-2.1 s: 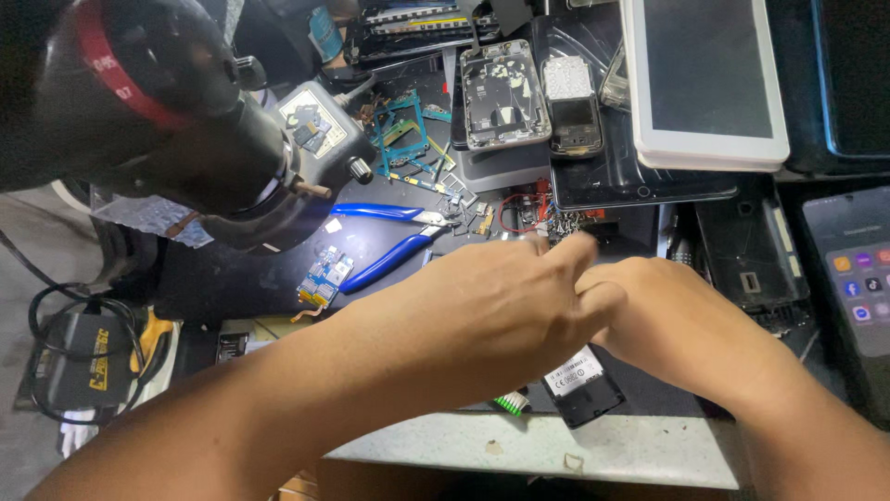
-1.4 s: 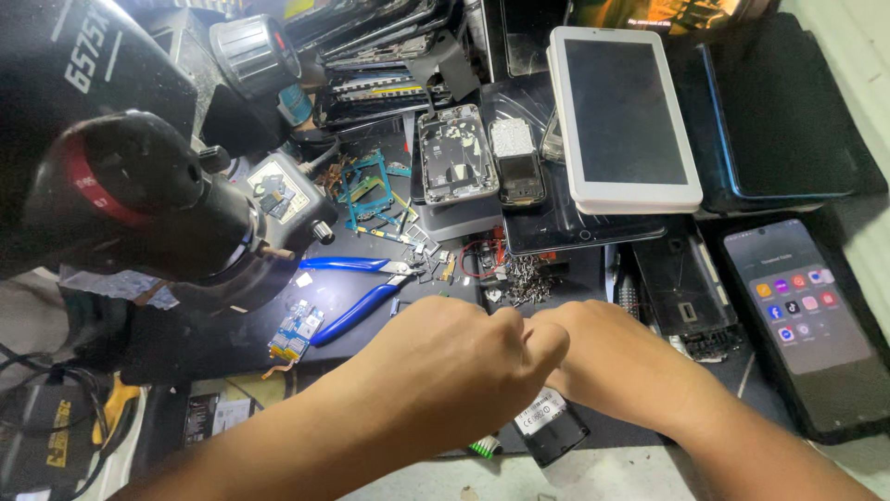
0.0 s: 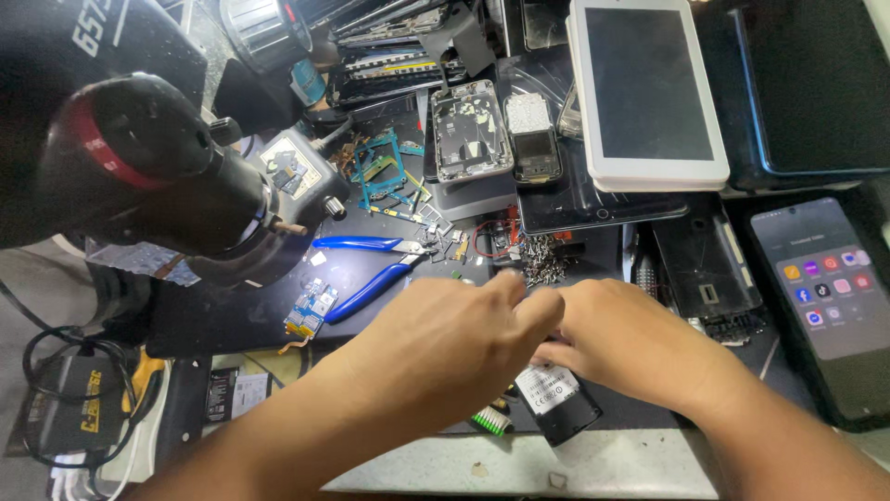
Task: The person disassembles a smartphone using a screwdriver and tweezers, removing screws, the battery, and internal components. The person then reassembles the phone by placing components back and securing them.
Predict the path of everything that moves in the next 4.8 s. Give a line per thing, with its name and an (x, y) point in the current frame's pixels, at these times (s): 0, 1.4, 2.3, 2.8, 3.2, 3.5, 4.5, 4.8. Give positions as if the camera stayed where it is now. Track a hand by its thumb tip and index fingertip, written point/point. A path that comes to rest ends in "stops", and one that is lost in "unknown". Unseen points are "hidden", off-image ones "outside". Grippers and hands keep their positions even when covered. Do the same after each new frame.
black plastic phone back frame: (555, 398) (543, 400) (543, 384) stops
left hand: (528, 349)/(532, 320) (467, 339)/(445, 317) (459, 326)/(439, 303) (474, 339)/(445, 329) (459, 351)/(436, 345) (455, 348)/(436, 347) (451, 335)/(437, 332) (444, 337)/(447, 333)
right hand: (526, 362)/(548, 334) (515, 347)/(525, 339) (535, 333)/(546, 319) (527, 346)/(531, 333) (529, 352)/(529, 329) (529, 350)/(529, 330) (520, 349)/(529, 335) (507, 350)/(512, 332)

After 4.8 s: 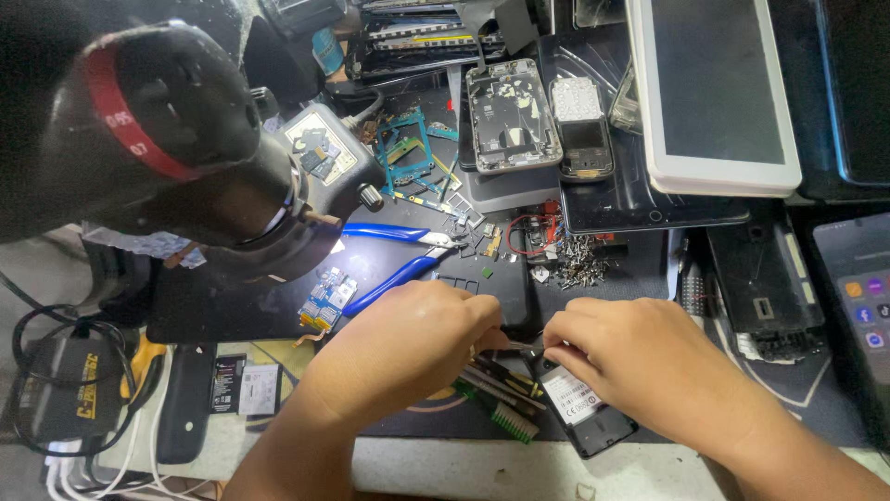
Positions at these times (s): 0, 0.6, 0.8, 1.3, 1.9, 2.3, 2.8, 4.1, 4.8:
black smartphone with white label: (580, 397) (575, 403) (579, 393) (579, 393) (577, 389) (579, 389) (587, 386) (667, 297) (645, 293)
black plastic phone back frame: (580, 397) (575, 403) (579, 393) (579, 393) (577, 389) (579, 389) (587, 386) (667, 297) (645, 293)
metal tweezers: (509, 344) (496, 344) (492, 346) (485, 340) (469, 377) (483, 394) (495, 392) (472, 361) (472, 361)
left hand: (478, 341)/(481, 336) (479, 341)/(458, 333) (478, 345)/(456, 337) (464, 337)/(452, 331) (456, 399)/(471, 381) (454, 393)/(481, 370) (470, 392)/(484, 367) (427, 404)/(419, 371) (422, 387)/(420, 356)
right hand: (544, 357)/(547, 337) (555, 355)/(555, 340) (561, 323)/(572, 303) (589, 300)/(604, 289) (569, 369)/(548, 320) (569, 367)/(550, 314) (584, 362)/(563, 313) (702, 254)/(685, 230) (671, 234)/(642, 224)

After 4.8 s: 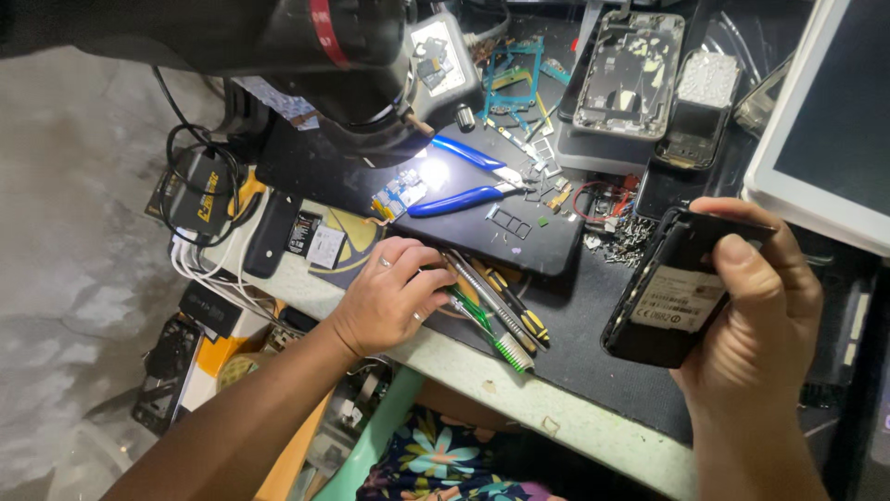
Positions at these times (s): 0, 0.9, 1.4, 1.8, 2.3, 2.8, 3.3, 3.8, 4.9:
black smartphone with white label: (677, 291) (661, 291) (704, 275) (701, 273) (640, 291) (635, 285) (632, 294) (638, 294) (622, 316)
black plastic phone back frame: (677, 291) (661, 291) (704, 275) (701, 273) (640, 291) (635, 285) (632, 294) (638, 294) (622, 316)
metal tweezers: (492, 296) (492, 296) (492, 296) (492, 296) (502, 307) (480, 286) (486, 234) (528, 282) (516, 289)
left hand: (443, 302)/(450, 274) (456, 321)/(466, 277) (447, 303)/(450, 264) (432, 284)/(451, 267) (466, 296)/(455, 289) (437, 278)/(439, 274) (557, 244)/(571, 223) (593, 271)/(589, 252) (587, 264)/(583, 254)
right hand: (733, 244)/(709, 225) (691, 245)/(673, 219) (748, 224)/(721, 206) (753, 227)/(734, 208) (657, 258)/(669, 210) (638, 248)/(649, 203) (653, 256)/(649, 254) (799, 230)/(644, 210) (687, 256)/(614, 285)

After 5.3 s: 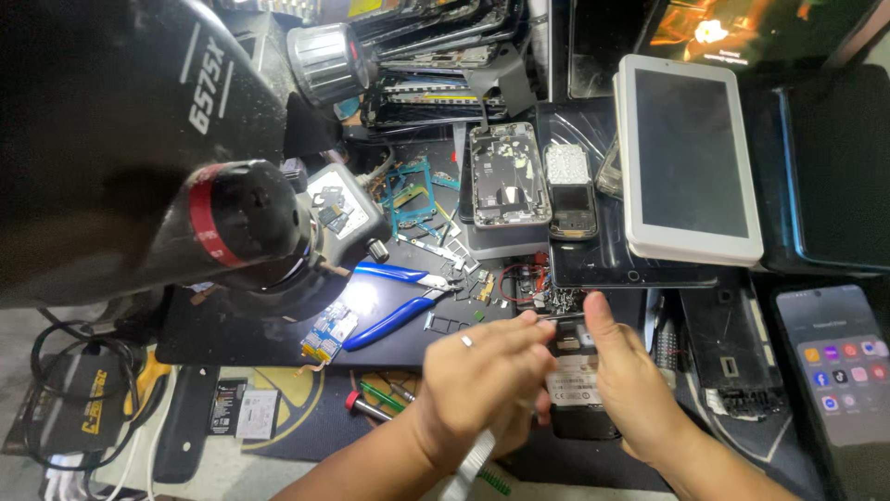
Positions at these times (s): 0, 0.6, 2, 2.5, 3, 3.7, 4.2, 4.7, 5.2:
black smartphone with white label: (580, 379) (626, 332) (643, 328) (661, 338) (668, 335) (606, 290) (619, 303) (614, 301) (627, 290)
black plastic phone back frame: (580, 379) (626, 332) (643, 328) (661, 338) (668, 335) (600, 285) (616, 297) (611, 297) (624, 286)
metal tweezers: (494, 424) (465, 397) (540, 445) (562, 488) (507, 426) (439, 351) (486, 411) (449, 384) (455, 407)
left hand: (542, 364)/(542, 353) (535, 360)/(537, 351) (613, 421)/(618, 412) (624, 448)/(626, 437) (625, 430)/(612, 464) (533, 351)/(522, 337) (538, 362)/(531, 355) (530, 356)/(511, 345) (539, 378)/(519, 357)
right hand: (603, 310)/(563, 351) (705, 255)/(587, 253) (734, 254)/(610, 243) (772, 280)/(643, 251) (787, 290)/(677, 244) (602, 325)/(651, 223) (602, 332)/(674, 253) (591, 338)/(667, 253) (598, 329)/(680, 241)

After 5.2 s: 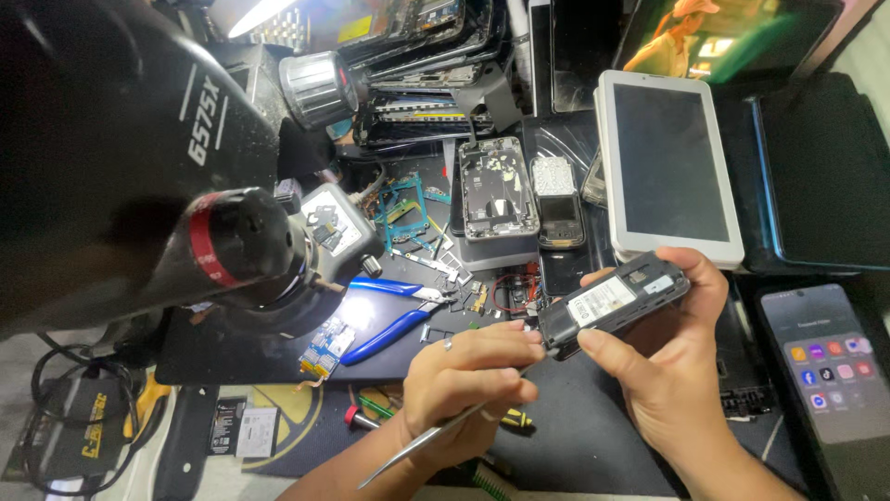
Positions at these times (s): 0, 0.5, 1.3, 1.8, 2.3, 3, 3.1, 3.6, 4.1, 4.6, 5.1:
black smartphone with white label: (612, 305) (608, 315) (596, 312) (606, 314) (646, 335) (634, 320) (639, 319) outside (824, 327) (870, 275) (584, 342)
black plastic phone back frame: (609, 301) (602, 308) (576, 301) (551, 283) (550, 302) (554, 303) (562, 307) (830, 325) (727, 349) stops
metal tweezers: (448, 424) (487, 456) (516, 458) (456, 398) (406, 348) (400, 350) (408, 348) (443, 388) (471, 390) (477, 404) (469, 431)
left hand: (529, 394)/(508, 373) (547, 394)/(534, 383) (547, 384)/(529, 397) (534, 383)/(519, 406) (478, 334)/(463, 323) (464, 340)/(451, 326) (474, 339)/(462, 325) (522, 370)/(509, 356) (537, 375)/(524, 363) (549, 388)/(530, 376) (537, 389)/(533, 374)
right hand: (586, 343)/(659, 256) (575, 351)/(646, 266) (566, 354)/(633, 268) (581, 343)/(629, 259) (622, 318)/(621, 250) (646, 280)/(606, 282) (618, 306)/(618, 277) outside (779, 329)/(825, 253) (809, 272)/(879, 239) (636, 281)/(552, 269)

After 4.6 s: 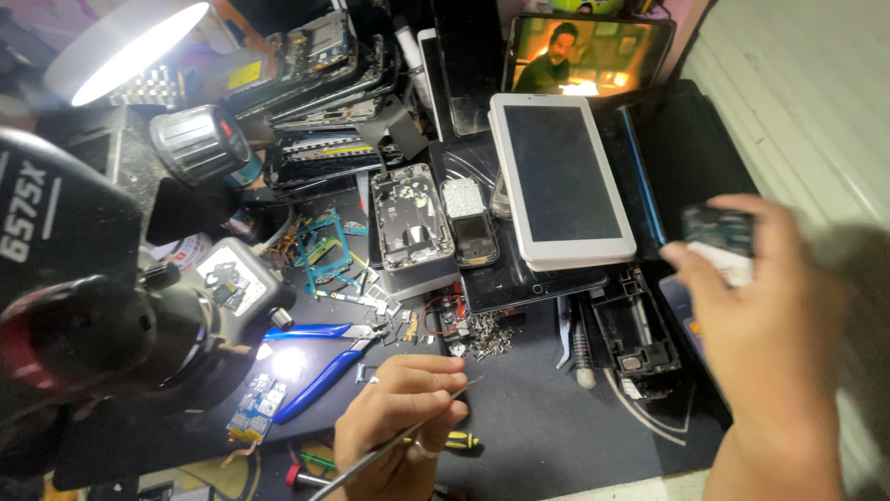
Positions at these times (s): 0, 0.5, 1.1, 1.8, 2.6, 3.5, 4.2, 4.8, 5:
black smartphone with white label: (720, 250) (501, 352) (497, 362) (488, 370) (488, 382) (488, 386) (497, 367) (478, 369) (478, 369)
metal tweezers: (392, 440) (384, 472) (390, 464) (373, 395) (358, 355) (393, 372) (361, 399) (346, 371) (347, 371)
left hand: (464, 407)/(443, 399) (450, 412)/(440, 398) (439, 401)/(440, 389) (429, 376)/(423, 370) (438, 366)/(421, 368) (446, 370)/(439, 374) (433, 370)/(427, 366) (424, 352)/(414, 351) (427, 351)/(416, 351)
right hand: (675, 255)/(721, 218) (536, 285)/(462, 285) (524, 293)/(455, 297) (513, 301)/(447, 312) (498, 318)/(445, 336) (498, 323)/(452, 345) (523, 302)/(462, 339) (503, 328)/(454, 307) (502, 331)/(452, 307)

